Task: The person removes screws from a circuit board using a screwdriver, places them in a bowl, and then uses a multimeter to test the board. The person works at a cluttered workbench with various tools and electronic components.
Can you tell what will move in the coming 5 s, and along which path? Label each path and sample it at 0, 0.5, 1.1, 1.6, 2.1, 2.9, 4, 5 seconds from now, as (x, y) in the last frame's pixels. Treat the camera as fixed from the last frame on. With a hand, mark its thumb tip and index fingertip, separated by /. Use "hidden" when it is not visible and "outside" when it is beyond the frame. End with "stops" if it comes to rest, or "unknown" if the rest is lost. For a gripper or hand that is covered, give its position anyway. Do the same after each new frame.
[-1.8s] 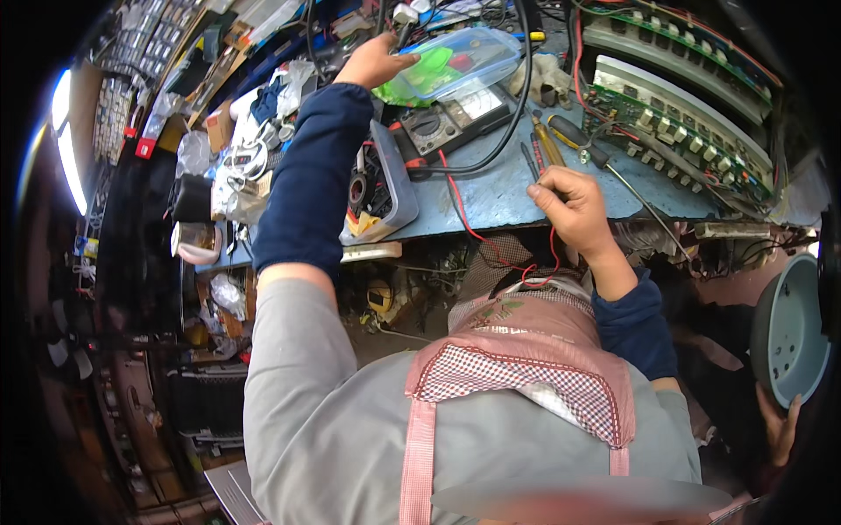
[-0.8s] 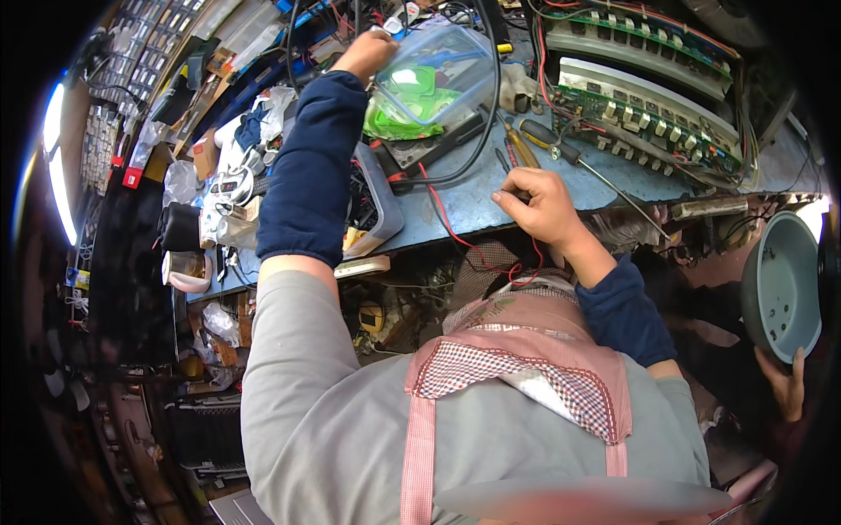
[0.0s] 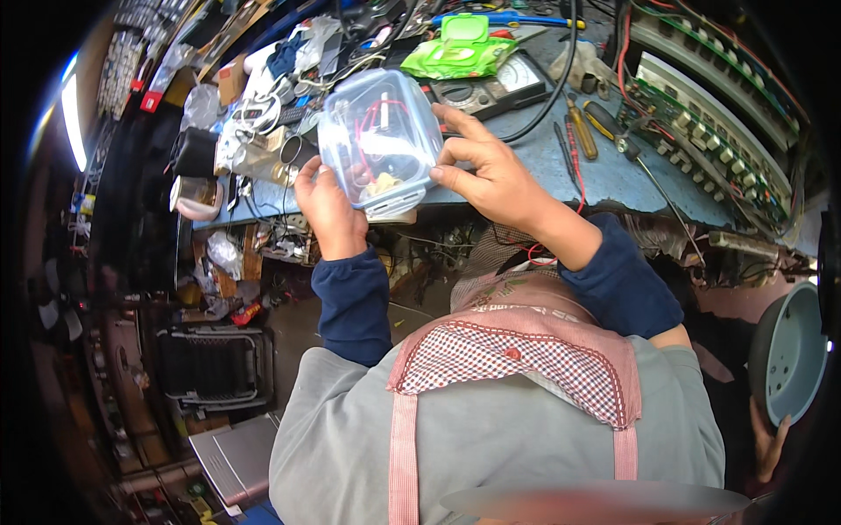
clear plastic lid with blue rim: (380, 138) (381, 139) (381, 141) (385, 144) (404, 155) (416, 179) (423, 168) (399, 167)
clear plastic box of wires and tape: (385, 164) (385, 164) (382, 153) (387, 154) (405, 164) (418, 188) (429, 179) (406, 179)
left hand: (323, 161)/(321, 154) (356, 145)/(349, 147) (366, 142)/(369, 162) (390, 140)/(328, 101) (418, 125)/(379, 109) (431, 122)/(416, 110) (435, 163)/(399, 93) (398, 213)/(407, 199)
right hand: (436, 174)/(445, 170) (410, 170)/(418, 165) (412, 175)/(422, 171) (425, 162)/(430, 158) (438, 209)/(437, 199) (452, 249)/(458, 237) (462, 261)/(469, 248) (473, 217)/(479, 212)

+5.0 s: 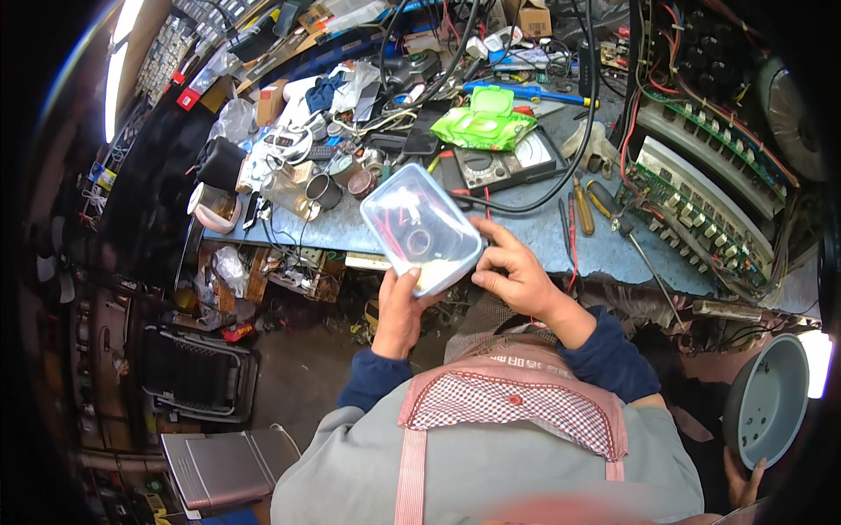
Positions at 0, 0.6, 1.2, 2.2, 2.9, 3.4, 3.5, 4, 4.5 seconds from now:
clear plastic lid with blue rim: (419, 227) (325, 72) (363, 60) (380, 69) stops
clear plastic box of wires and tape: (423, 239) (330, 86) (365, 73) (384, 80) stops
small black strip: hidden hidden hidden (569, 317) (571, 301) (588, 284) (610, 241) (613, 217) (608, 220)
left hand: (409, 268)/(418, 255) (308, 84)/(319, 89) (339, 57)/(343, 56) (568, 308)/(568, 313) (565, 291)/(562, 296) (580, 275)/(584, 272) (600, 241)/(603, 236) (601, 214)/(607, 205) (597, 218)/(600, 213)
right hand: (476, 280)/(482, 276) (527, 255)/(533, 257) (507, 258)/(520, 258) (568, 319)/(578, 320) (572, 316)/(577, 314) (593, 297)/(590, 288) (616, 262)/(613, 245) (616, 232)/(616, 217) (613, 234)/(615, 220)

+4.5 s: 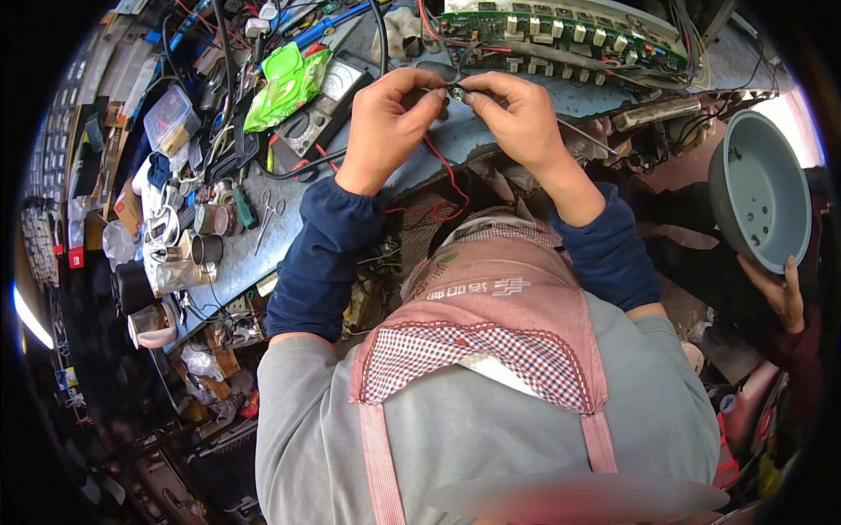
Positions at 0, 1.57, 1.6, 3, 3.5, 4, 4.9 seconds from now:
small black strip: (455, 88) (467, 104) (466, 104) (459, 91) (450, 90) (452, 89) (455, 96)
left hand: (439, 93)/(441, 87) (454, 98)/(457, 96) (455, 98)/(458, 95) (463, 110)/(462, 101) (448, 110)/(442, 103) (444, 100)/(448, 91) (333, 53)/(320, 50)
right hand: (469, 97)/(463, 83) (476, 112)/(464, 113) (477, 115)/(465, 114) (468, 89)/(464, 83) (457, 101)/(456, 99) (466, 91)/(461, 85) (570, 217)/(570, 211)

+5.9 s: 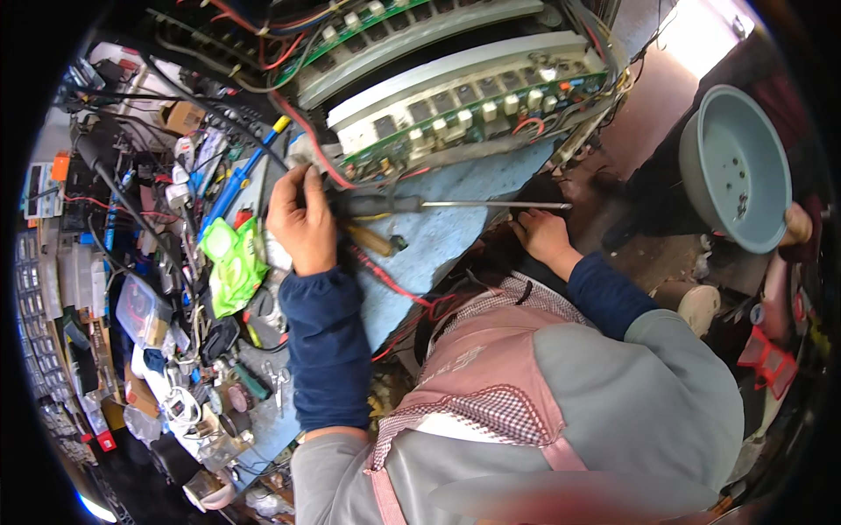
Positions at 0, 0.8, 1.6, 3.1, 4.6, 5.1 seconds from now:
green circuit board with aluminium heatsink: (463, 108) (463, 108) (463, 108) (463, 108) (466, 119) (473, 124)
left hand: (309, 173)/(306, 170) (296, 182)/(308, 174) (330, 150)/(336, 150) (318, 166)/(341, 169) (363, 217)/(362, 185) (373, 218)/(368, 181)
right hand: (514, 226)/(524, 225) (581, 182)/(580, 184) (626, 75)/(627, 78) (640, 87)/(637, 87) (596, 119)/(590, 89) (601, 121)/(595, 93)

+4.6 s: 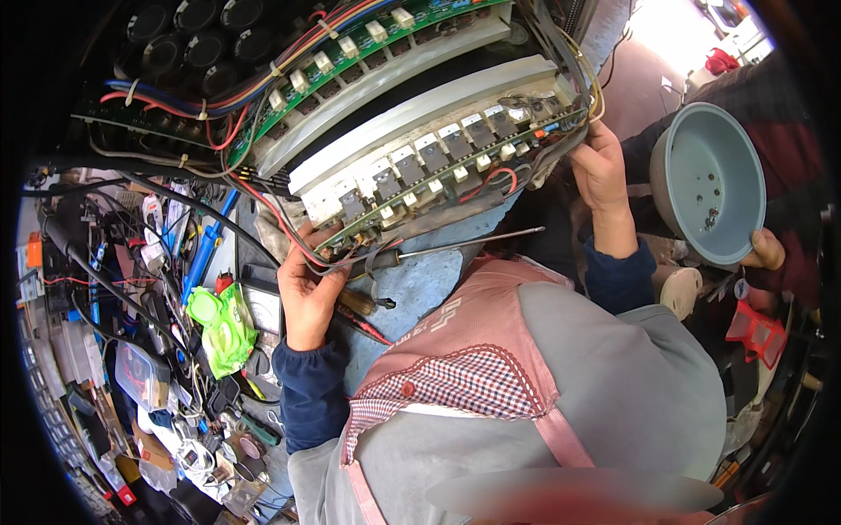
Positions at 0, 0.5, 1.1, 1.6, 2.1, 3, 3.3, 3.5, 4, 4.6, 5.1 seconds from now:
green circuit board with aluminium heatsink: (434, 154) (442, 156) (444, 150) (451, 145) (444, 150) stops
left hand: (341, 269)/(335, 236) (351, 269)/(341, 233) (354, 264)/(346, 228) (358, 262)/(349, 226) (353, 267)/(345, 230) (310, 231)/(315, 210) (352, 183)/(363, 169) (354, 179)/(363, 166) (353, 184)/(368, 170) (374, 162)/(389, 148) (376, 165)/(392, 148)

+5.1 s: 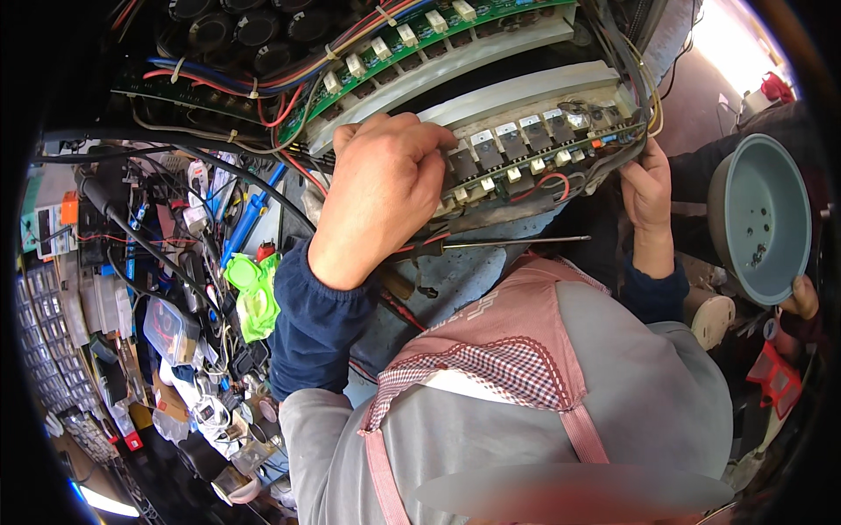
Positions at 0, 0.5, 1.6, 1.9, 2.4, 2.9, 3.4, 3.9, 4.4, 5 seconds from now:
green circuit board with aluminium heatsink: (497, 142) (495, 141) (489, 145) (489, 146) (492, 144) (489, 148) (483, 146) (482, 147) (476, 145) (486, 149)
long screwdriver with black and yellow handle: (463, 245) (463, 245) (463, 245) (463, 245) (463, 245) (463, 245) (463, 245) (463, 245) (449, 277) (450, 270)
left hand: (429, 155)/(447, 140) (413, 134)/(430, 114) (394, 243)/(374, 212) (384, 238)/(375, 219) (386, 236)/(381, 218) (396, 237)/(386, 221) (392, 238)/(377, 215) (401, 253)/(355, 218) (388, 257)/(379, 235) (397, 235)/(377, 216)

